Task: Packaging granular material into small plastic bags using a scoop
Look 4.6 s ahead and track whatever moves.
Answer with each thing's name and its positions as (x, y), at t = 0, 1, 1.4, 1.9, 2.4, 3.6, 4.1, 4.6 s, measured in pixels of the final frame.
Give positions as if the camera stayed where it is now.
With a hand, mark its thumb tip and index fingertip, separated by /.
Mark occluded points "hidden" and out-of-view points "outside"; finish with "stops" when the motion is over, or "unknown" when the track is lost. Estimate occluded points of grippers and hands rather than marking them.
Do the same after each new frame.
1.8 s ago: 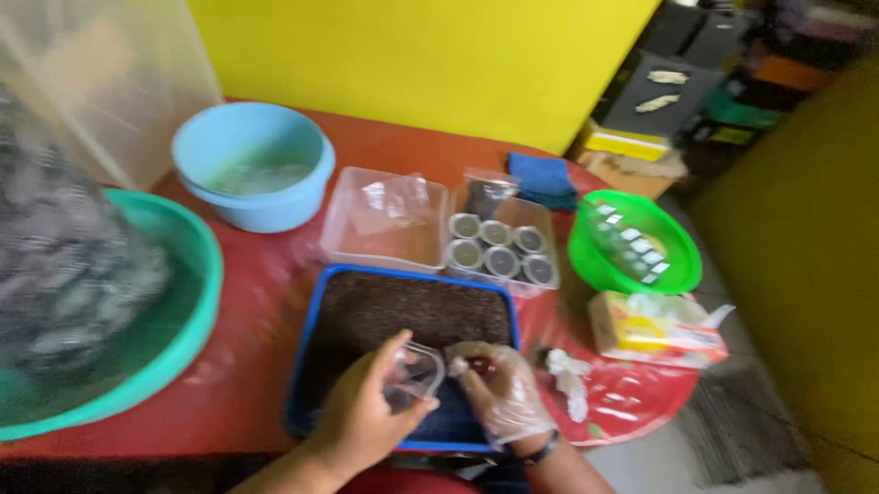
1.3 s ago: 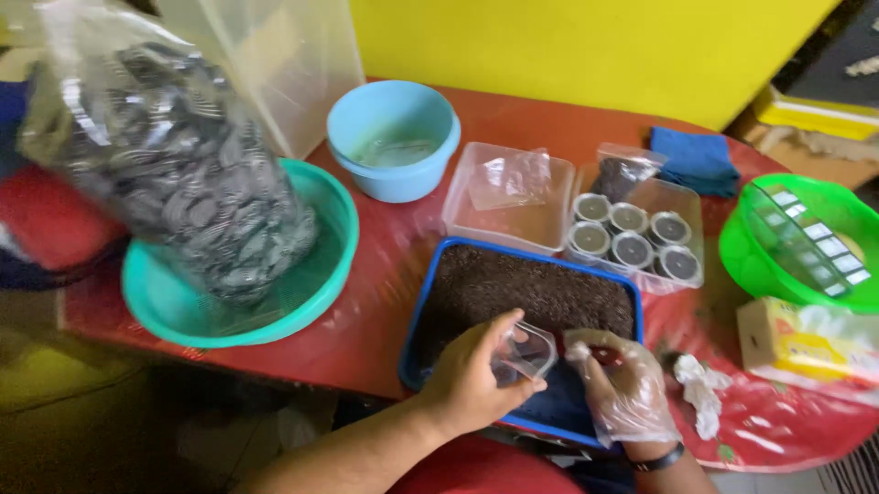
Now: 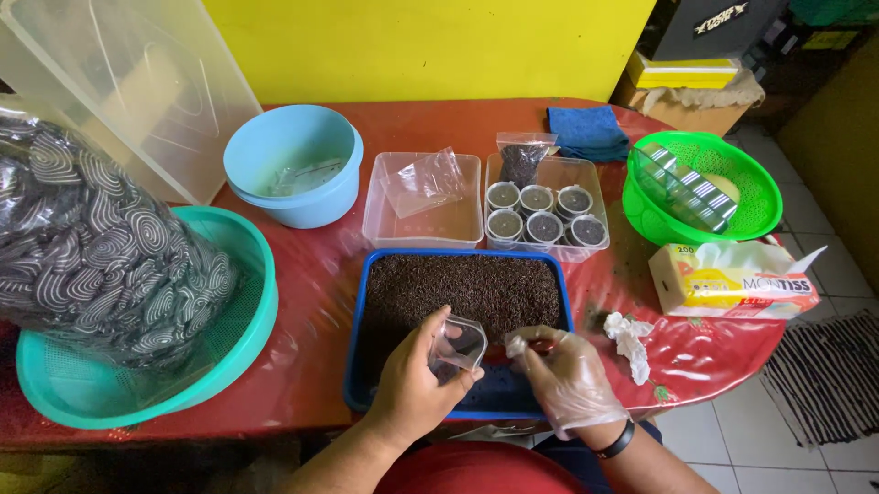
red plastic scoop: (511, 351) (521, 345) (522, 342) (524, 319) (522, 356) (528, 320) (509, 336) (514, 320)
left hand: (477, 374)/(448, 309) (477, 375)/(446, 313) (476, 374)/(447, 313) (478, 375)/(446, 311) (477, 375)/(448, 313) (478, 376)/(446, 312) (464, 363)/(428, 309) (469, 368)/(432, 309)
right hand: (519, 345)/(508, 344) (531, 343)/(523, 341) (525, 342)/(519, 333) (547, 335)/(533, 330) (526, 346)/(519, 350) (542, 333)/(534, 325) (508, 332)/(499, 334) (530, 317)/(521, 316)

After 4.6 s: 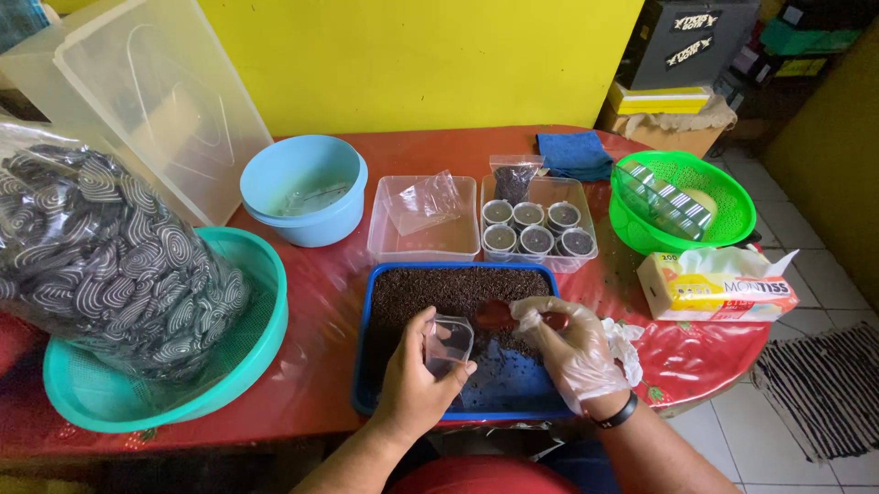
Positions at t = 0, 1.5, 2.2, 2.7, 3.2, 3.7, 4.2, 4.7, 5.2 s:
red plastic scoop: (510, 318) (509, 316) (507, 361) (511, 334) (494, 321) (506, 358) (510, 337) (514, 307) (493, 359)
right hand: (524, 314)/(516, 314) (527, 321)/(519, 320) (515, 347)/(510, 353) (518, 324)/(511, 325) (520, 342)/(509, 337) (510, 348)/(505, 347) (517, 330)/(508, 327) (536, 332)/(525, 320) (496, 349)/(489, 357)

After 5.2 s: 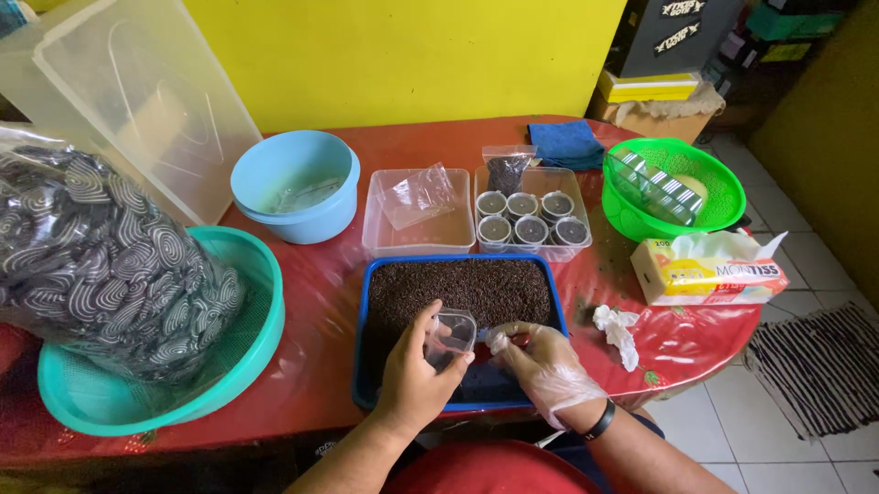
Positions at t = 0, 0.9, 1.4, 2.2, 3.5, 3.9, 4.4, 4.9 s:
red plastic scoop: (492, 349) (503, 300) (499, 341) (497, 313) (492, 309) (506, 336) (506, 320) (508, 299)
right hand: (494, 338)/(487, 347) (530, 320)/(518, 313) (505, 328)/(501, 331) (525, 333)/(512, 325) (519, 332)/(507, 323) (510, 320)/(509, 325) (512, 303)/(505, 306) (537, 315)/(525, 322)

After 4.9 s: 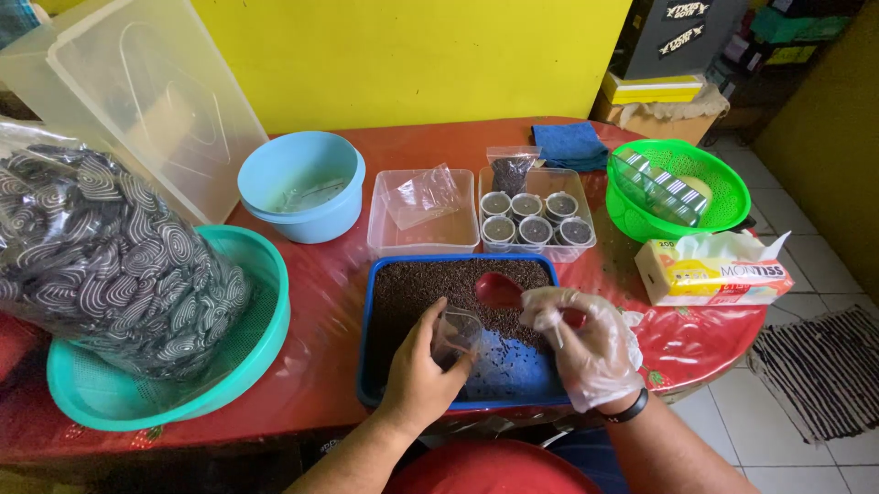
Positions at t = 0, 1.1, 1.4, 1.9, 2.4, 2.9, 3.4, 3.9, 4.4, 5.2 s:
red plastic scoop: (514, 296) (525, 308) (530, 309) (519, 329) (531, 312) (530, 330) (536, 330) (509, 314) (525, 344) (513, 314)
right hand: (542, 312)/(531, 319) (547, 316)/(536, 317) (554, 314)/(544, 309) (530, 320)/(523, 322) (548, 310)/(539, 308) (547, 323)/(539, 326) (548, 318)/(540, 323) (538, 337)/(529, 335) stops

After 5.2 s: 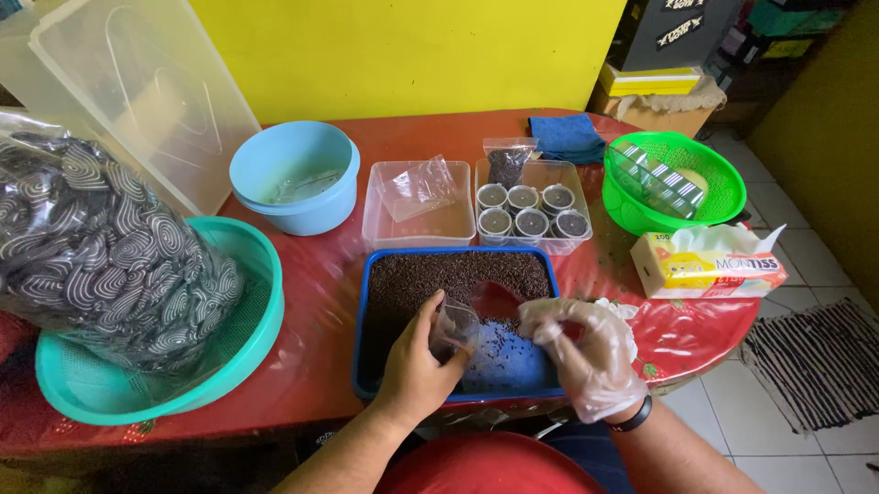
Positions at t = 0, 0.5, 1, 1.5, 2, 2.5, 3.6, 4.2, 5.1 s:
red plastic scoop: (510, 306) (544, 350) (552, 332) (507, 305) (538, 344) (540, 323) (527, 335) (511, 307) (524, 327)
right hand: (539, 324)/(531, 331) (559, 335)/(552, 337) (569, 322)/(560, 320) (535, 325)/(524, 323) (556, 335)/(546, 333) (564, 317)/(555, 316) (543, 326)/(536, 326) stops

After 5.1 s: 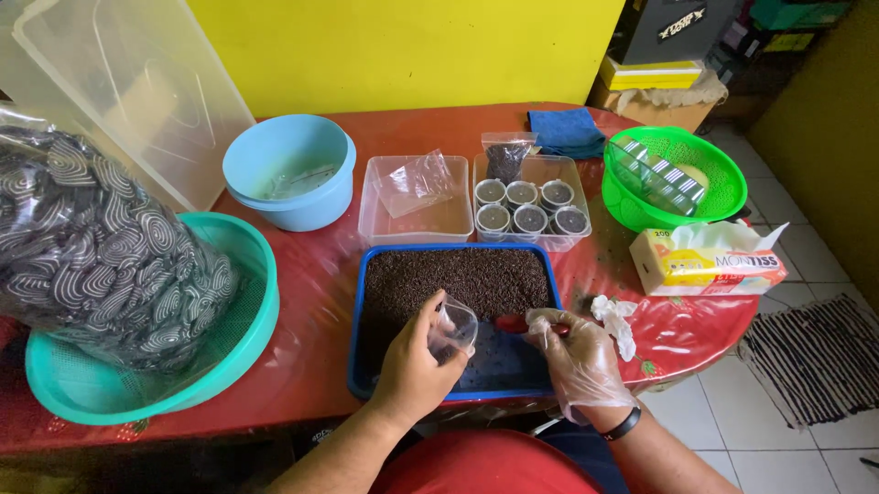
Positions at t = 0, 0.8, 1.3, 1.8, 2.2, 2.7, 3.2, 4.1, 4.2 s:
red plastic scoop: (522, 324) (525, 316) (514, 325) (528, 303) (526, 295) (528, 347) (520, 313) (522, 319) (521, 339)
left hand: (465, 350)/(441, 294) (471, 347)/(442, 293) (467, 352)/(442, 295) (470, 346)/(443, 292) (470, 343)/(443, 294) (469, 349)/(448, 296) (483, 353)/(448, 298) stops
right hand: (540, 321)/(529, 325) (551, 315)/(538, 315) (528, 323)/(520, 316) (552, 308)/(541, 309) (557, 304)/(547, 300) (529, 342)/(524, 347) (525, 314)/(516, 310) (533, 326)/(520, 319) (522, 343)/(511, 338)

